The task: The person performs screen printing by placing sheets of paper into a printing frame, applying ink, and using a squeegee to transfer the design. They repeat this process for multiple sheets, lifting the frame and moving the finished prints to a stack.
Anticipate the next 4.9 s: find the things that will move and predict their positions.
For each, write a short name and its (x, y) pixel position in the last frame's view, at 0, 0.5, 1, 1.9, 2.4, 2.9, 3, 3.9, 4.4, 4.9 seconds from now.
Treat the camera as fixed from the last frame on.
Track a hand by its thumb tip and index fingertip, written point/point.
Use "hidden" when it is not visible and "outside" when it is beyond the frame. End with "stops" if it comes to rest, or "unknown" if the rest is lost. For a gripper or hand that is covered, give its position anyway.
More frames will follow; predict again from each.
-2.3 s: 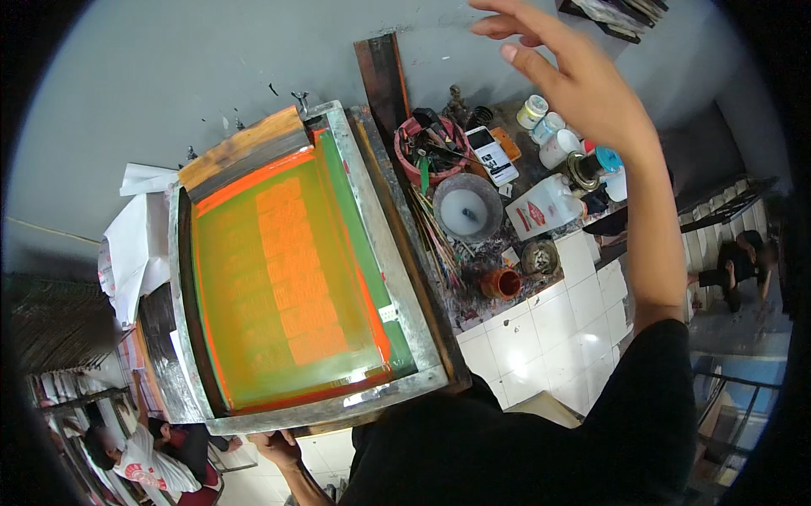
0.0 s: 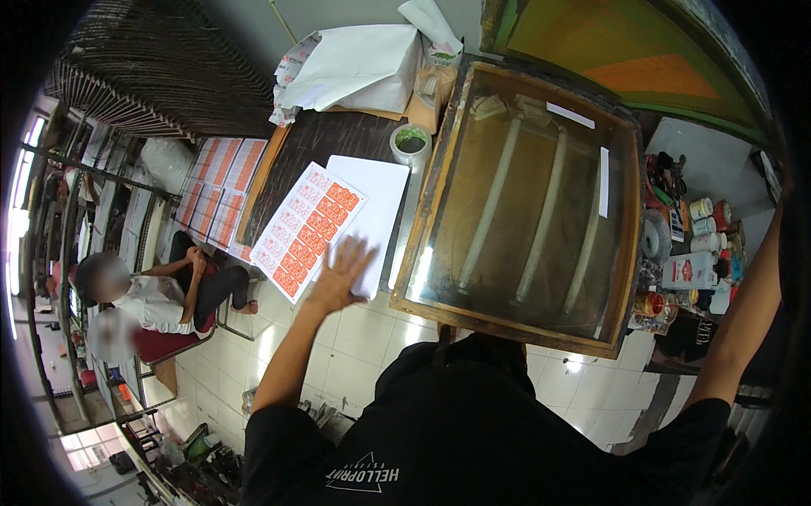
green screen printing frame: hidden hidden (638, 48) (670, 85) (691, 117) (558, 199) (552, 197) (548, 195) (541, 182) (537, 183)
orange ink jar: (654, 305) (654, 305) (654, 305) (654, 305) (654, 305) (654, 305) (648, 299) (715, 242) (622, 105) (617, 102)
white paper sheet: (367, 215) (386, 224) (453, 221) (536, 190) (633, 194) hidden hidden hidden hidden hidden
left hand: (366, 290)/(370, 251) (397, 296)/(405, 282) (532, 191)/(524, 155) (585, 168)/(573, 136) (590, 130)/(594, 109) (483, 295)/(481, 302) (478, 296)/(476, 303) (483, 301)/(480, 318) (498, 305)/(490, 316) (508, 305)/(500, 299)

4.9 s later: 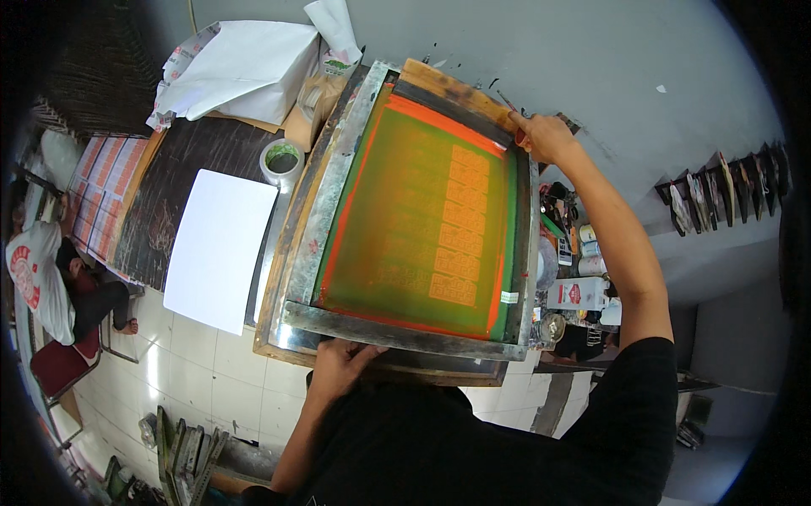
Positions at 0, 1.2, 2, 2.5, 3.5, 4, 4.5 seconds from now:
orange ink jar: (523, 137) (473, 99) (526, 133) (540, 137) (550, 331) (537, 328) hidden
left hand: (381, 346)/(373, 338) (384, 348)/(373, 340) (385, 348)/(373, 335) (381, 349)/(370, 340) (353, 337)/(344, 356) (348, 339)/(339, 354) (358, 346)/(352, 363)
right hand: (538, 146)/(513, 117) (480, 97)/(454, 73) (531, 144)/(519, 97) (541, 145)/(543, 98) (533, 338)/(564, 322) (520, 339)/(552, 323) (525, 149)/(544, 123)

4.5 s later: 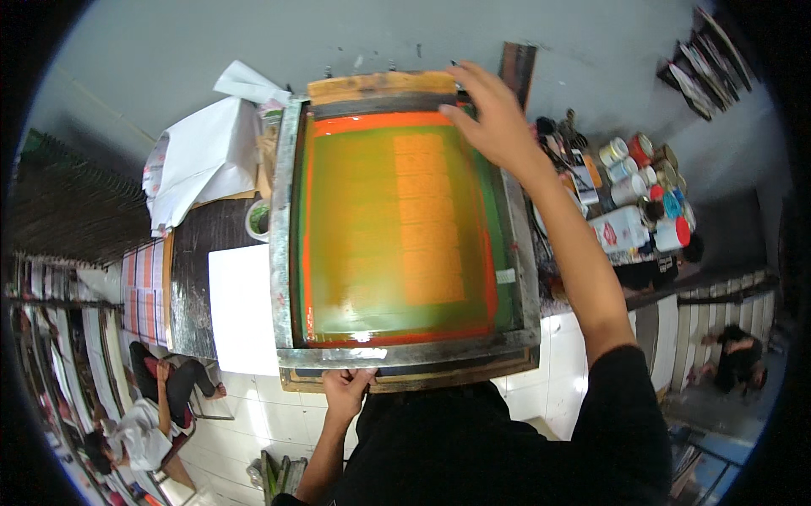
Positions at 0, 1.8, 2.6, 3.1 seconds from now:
green screen printing frame: (399, 228) (355, 263) (394, 228) (401, 225)
wooden squeegee: (384, 92) (366, 150) (398, 299) (388, 137)
left hand: (372, 365)/(372, 381) (289, 333)/(334, 333) (353, 359)/(371, 358) (350, 374)/(365, 378)
right hand: (455, 109)/(461, 69) (454, 168)/(478, 133) (407, 305)/(406, 289) (395, 150)/(397, 125)

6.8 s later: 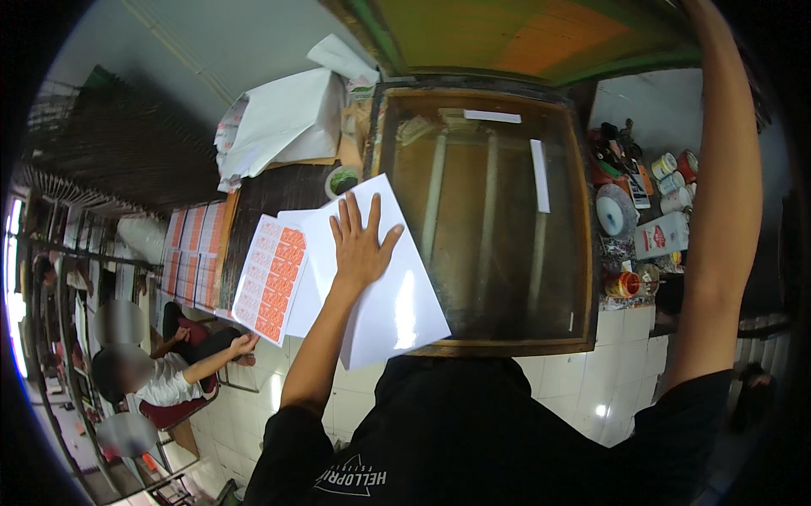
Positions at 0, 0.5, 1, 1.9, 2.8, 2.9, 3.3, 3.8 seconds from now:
green screen printing frame: hidden hidden (525, 35) (483, 201) stops
wooden squeegee: hidden hidden hidden (481, 88) (486, 251) (481, 273) (481, 248) (479, 107)
white paper sheet: (378, 272) (434, 235) (488, 199) hidden hidden hidden hidden hidden

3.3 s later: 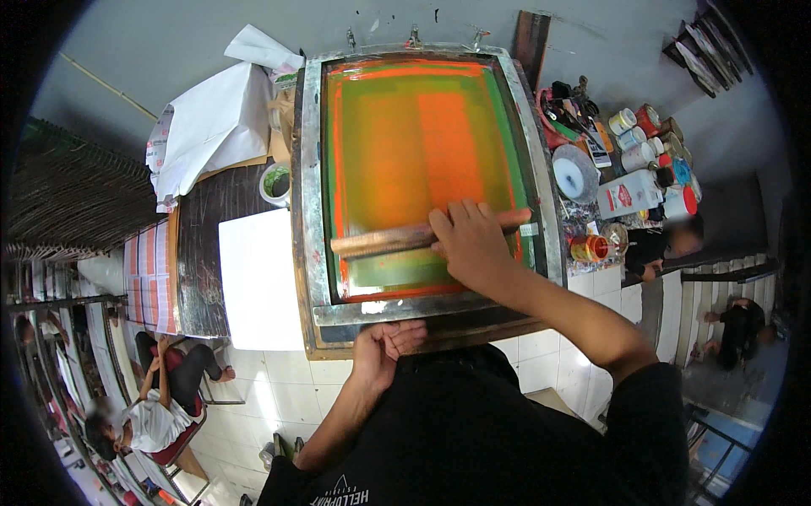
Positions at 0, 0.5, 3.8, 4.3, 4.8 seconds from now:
green screen printing frame: (424, 180) (424, 181) hidden hidden outside
wooden squeegee: (428, 235) (411, 79) hidden hidden hidden
white paper sheet: (260, 281) (260, 281) (329, 279) (420, 189) (429, 182)
left hand: (393, 326)/(412, 319) (387, 334)/(416, 334) (357, 276)/(335, 237) (464, 145)/(450, 113) (482, 98)/(462, 72)
right hand: (440, 243)/(442, 224) (418, 91)/(419, 65) unknown

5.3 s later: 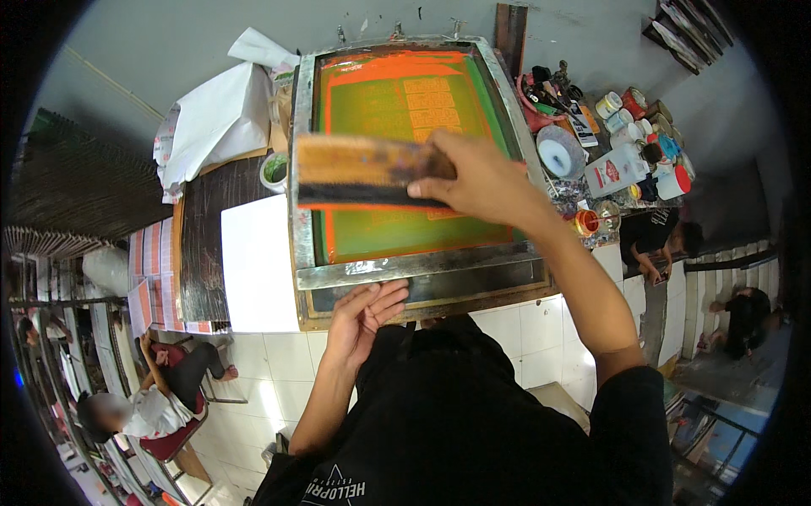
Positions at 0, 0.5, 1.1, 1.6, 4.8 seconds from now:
wooden squeegee: (405, 173) (411, 205) (411, 183) (395, 68) hidden
white paper sheet: (257, 264) (257, 264) (257, 264) (257, 264) (314, 257)
left hand: (372, 285)/(386, 286) (372, 290)/(389, 283) (369, 300)/(391, 300) (368, 310)/(392, 317) (338, 229)/(311, 193)
right hand: (418, 188)/(433, 157) (421, 220)/(430, 190) (421, 190)/(421, 172) (400, 78)/(399, 54) unknown

